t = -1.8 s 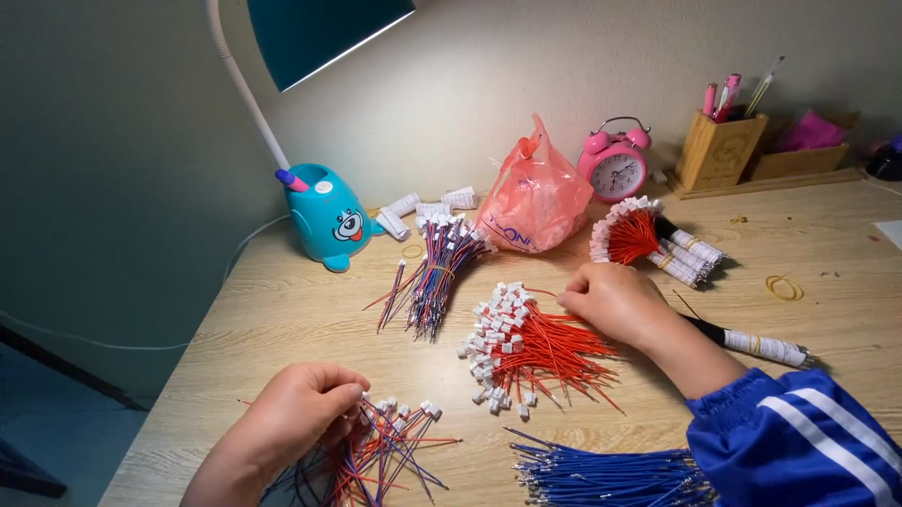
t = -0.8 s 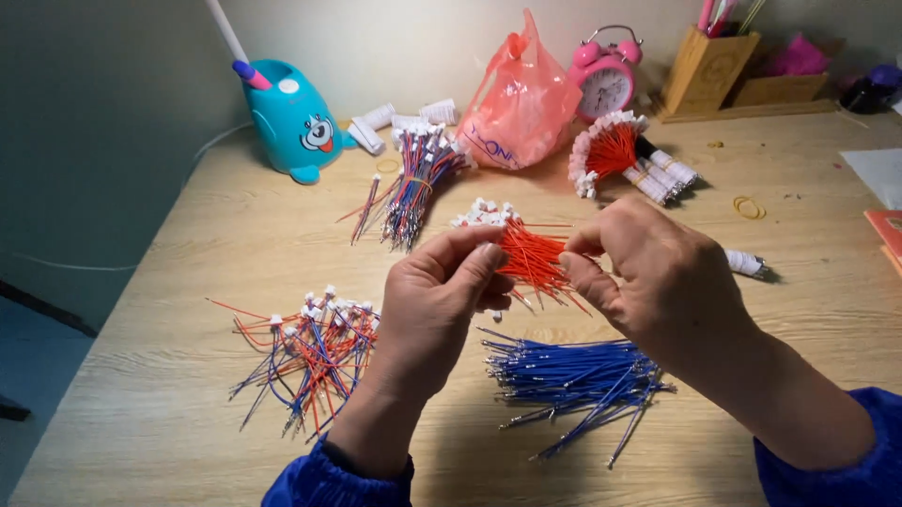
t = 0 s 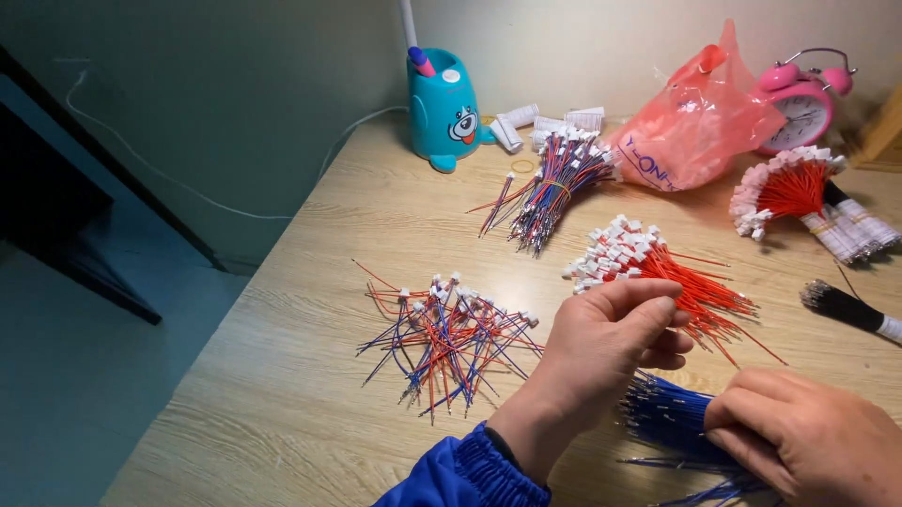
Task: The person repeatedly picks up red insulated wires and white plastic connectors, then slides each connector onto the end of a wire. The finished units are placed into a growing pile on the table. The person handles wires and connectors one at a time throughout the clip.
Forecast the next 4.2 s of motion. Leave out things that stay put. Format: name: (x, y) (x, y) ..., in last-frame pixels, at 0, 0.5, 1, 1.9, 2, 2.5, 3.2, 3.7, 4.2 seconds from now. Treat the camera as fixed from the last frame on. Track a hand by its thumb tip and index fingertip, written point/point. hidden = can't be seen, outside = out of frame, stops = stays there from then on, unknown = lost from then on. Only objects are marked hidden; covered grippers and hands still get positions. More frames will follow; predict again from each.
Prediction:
red wire with white connector: (730, 325) (721, 320) (721, 332) (720, 380) (739, 395) (736, 396) (743, 413) (692, 341) (689, 337)
blue wire: (700, 410) (722, 416) (759, 303) (695, 325) (693, 325) (696, 328) (700, 341) (697, 333) (691, 331)
left hand: (672, 301)/(682, 291) (660, 302)/(655, 290) (652, 306)/(653, 302) (664, 319)/(669, 312) (661, 319)/(669, 312) (661, 322)/(670, 314) (672, 333)/(679, 326) stops
right hand: (711, 432)/(716, 432) (710, 422)/(718, 425) (776, 313)/(758, 302) (696, 325)/(686, 333) (695, 323)/(682, 328) (693, 327)/(699, 344) (692, 344)/(707, 369) (705, 334)/(717, 355) (699, 334)/(706, 355)

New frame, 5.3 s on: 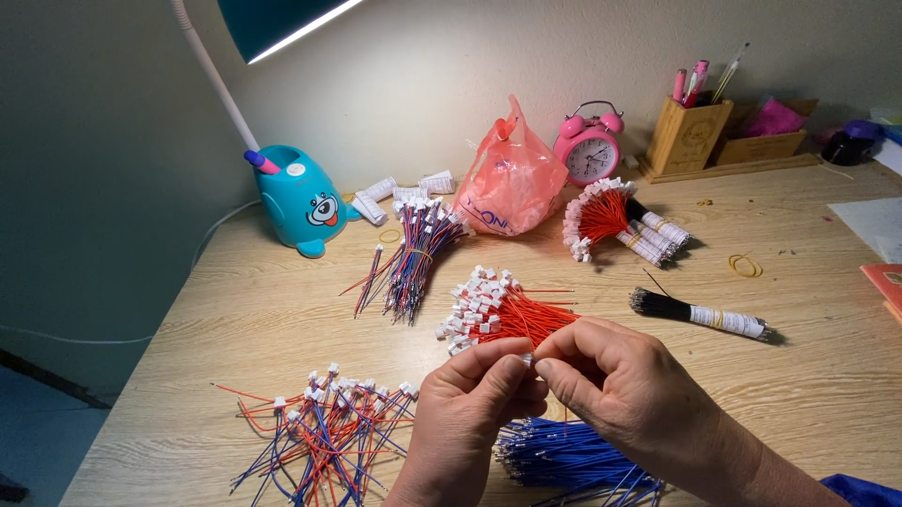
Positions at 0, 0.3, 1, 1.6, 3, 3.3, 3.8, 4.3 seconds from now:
red wire with white connector: (537, 368) (539, 369) (321, 391) (337, 405) hidden hidden hidden hidden
blue wire: (538, 361) (540, 363) (317, 400) (333, 413) hidden hidden hidden hidden
red wire with white connector: (538, 292) (538, 292) (538, 292) (534, 289) (556, 371) (546, 333) (539, 316) (567, 343)
left hand: (520, 361)/(530, 347) (523, 362)/(532, 352) (315, 358)/(339, 356) (335, 371)/(334, 358) (511, 350)/(525, 362) (475, 334)/(484, 320) (476, 328)/(483, 325) (508, 346)/(509, 340)
right hand: (538, 365)/(540, 377) (542, 367)/(549, 381) (567, 294)/(563, 296) (537, 289)/(546, 307) (571, 369)/(572, 361) (597, 356)/(605, 315) (557, 415)/(556, 408) (554, 418)/(561, 416)

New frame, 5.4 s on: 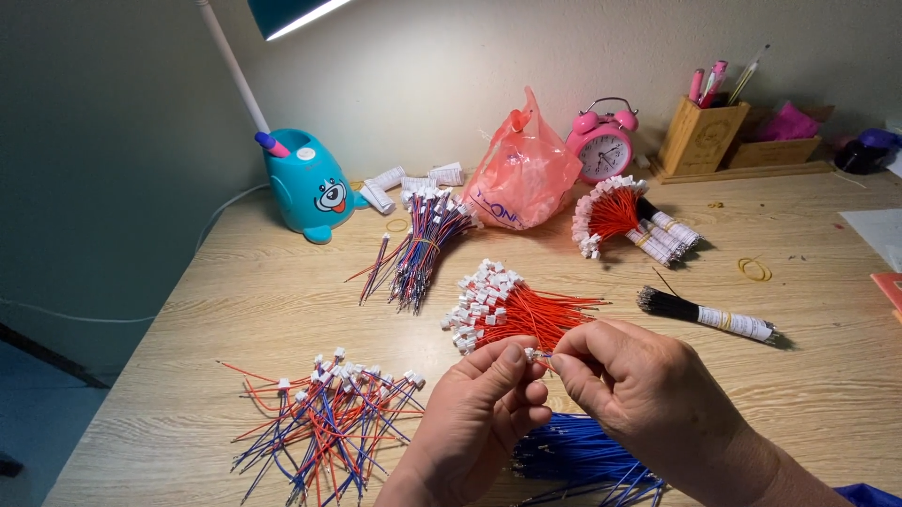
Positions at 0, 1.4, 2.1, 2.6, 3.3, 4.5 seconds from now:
left hand: (521, 349)/(537, 344) (521, 353)/(532, 345) (521, 357)/(532, 349) (526, 358)/(536, 349) (535, 361)/(537, 352) (535, 361)/(537, 352)

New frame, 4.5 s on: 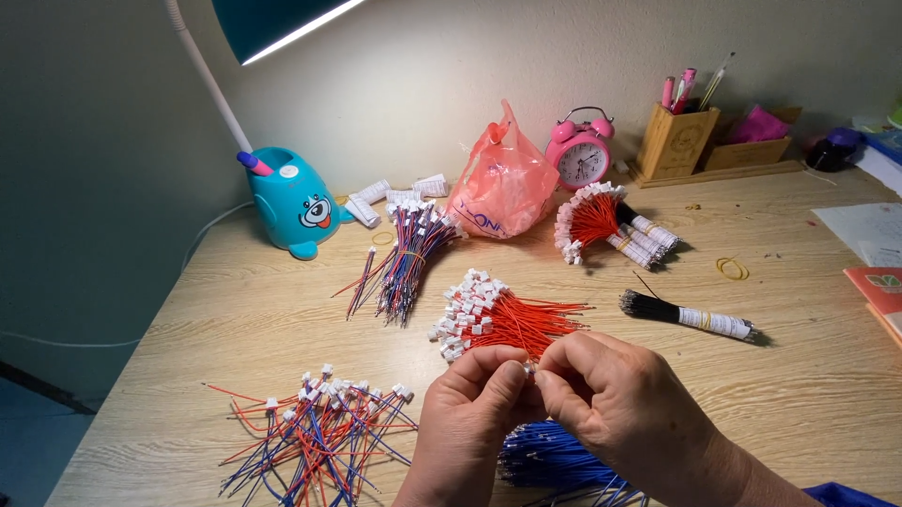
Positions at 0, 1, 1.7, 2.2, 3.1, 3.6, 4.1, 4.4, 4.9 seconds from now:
red wire with white connector: (538, 376) (347, 439) hidden hidden hidden hidden hidden hidden hidden
blue wire: (540, 370) (344, 446) hidden hidden hidden hidden hidden hidden hidden
blue wire: hidden (544, 422) (596, 288) (625, 285) (549, 338) (543, 362) (550, 360) stops
left hand: (521, 369)/(523, 359) (351, 356)/(348, 344) (482, 289)/(490, 284) (500, 291)/(490, 290) (518, 352)/(524, 342) (520, 361)/(521, 350) (518, 363)/(507, 346) (523, 367)/(513, 351) (525, 370)/(517, 353)
right hand: (542, 377)/(549, 389) (547, 425)/(560, 425) (590, 293)/(583, 291) (611, 294)/(603, 292) (552, 341)/(552, 346) (544, 366)/(549, 372) (551, 361)/(560, 369) (553, 363)/(566, 374) (559, 365)/(566, 373)

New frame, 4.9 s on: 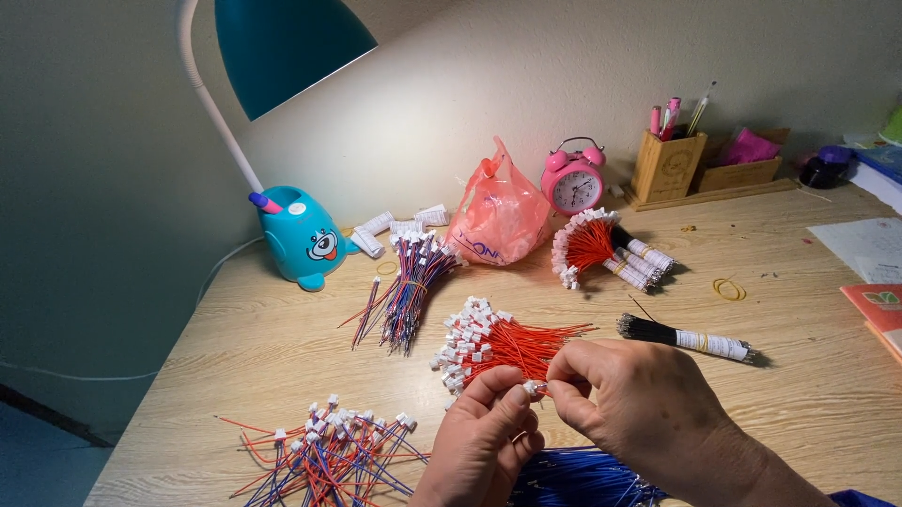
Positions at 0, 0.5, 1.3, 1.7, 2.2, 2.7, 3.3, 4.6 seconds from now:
left hand: (526, 392)/(519, 375) (524, 394)/(517, 378) (524, 391)/(515, 373) (522, 393)/(515, 375) (523, 391)/(516, 377) (531, 391)/(529, 376) (526, 382)/(529, 367) (500, 333)/(505, 329)
right hand: (557, 387)/(564, 395) (553, 387)/(566, 393) (555, 387)/(567, 392) (553, 390)/(566, 391) (553, 391)/(571, 395) (544, 391)/(561, 398) (540, 385)/(555, 400) (539, 348)/(543, 342)

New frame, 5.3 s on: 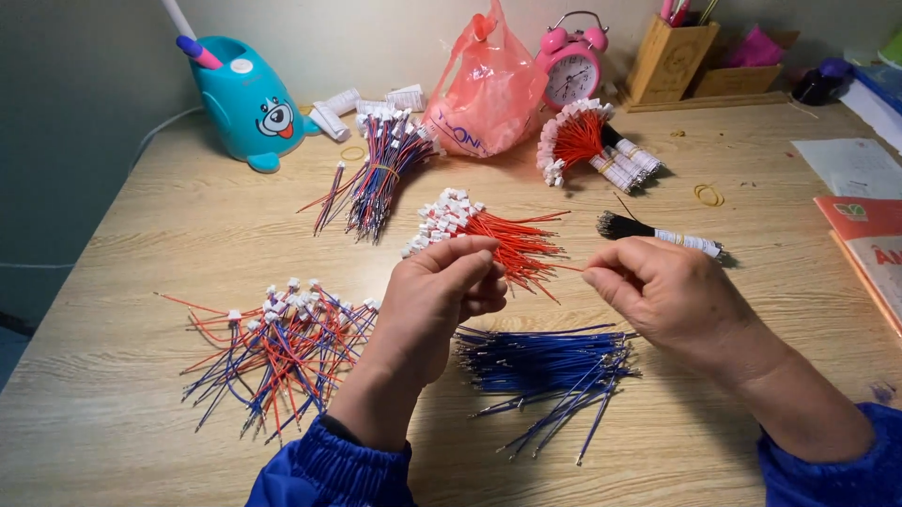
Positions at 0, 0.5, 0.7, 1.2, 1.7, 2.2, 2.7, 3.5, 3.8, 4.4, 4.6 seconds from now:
red wire with white connector: (552, 265) (558, 255) (565, 256) (571, 261) (540, 254) (543, 261) (558, 276) (536, 276) stops
blue wire: hidden (557, 414) (551, 415) (573, 369) (542, 241) (549, 243) (566, 233) (540, 250) (538, 250) (545, 261) (543, 263)
left hand: (489, 256)/(497, 248) (490, 249)/(498, 233) (495, 251)/(504, 233) (502, 254)/(510, 235) (498, 250)/(498, 237) (501, 256)/(498, 242) (505, 267)/(504, 254) (511, 267)/(511, 251) (510, 266)/(513, 252) (504, 268)/(505, 254) (511, 271)/(513, 258)
right hand: (590, 277)/(592, 278) (560, 416)/(561, 405) (544, 416)/(553, 410) (576, 376)/(569, 367) (539, 245)/(538, 247) (545, 243)/(548, 252) (562, 238)/(558, 237) (533, 257)/(541, 256) (533, 257)/(540, 258) (545, 261)/(554, 272) (542, 265)/(554, 275)

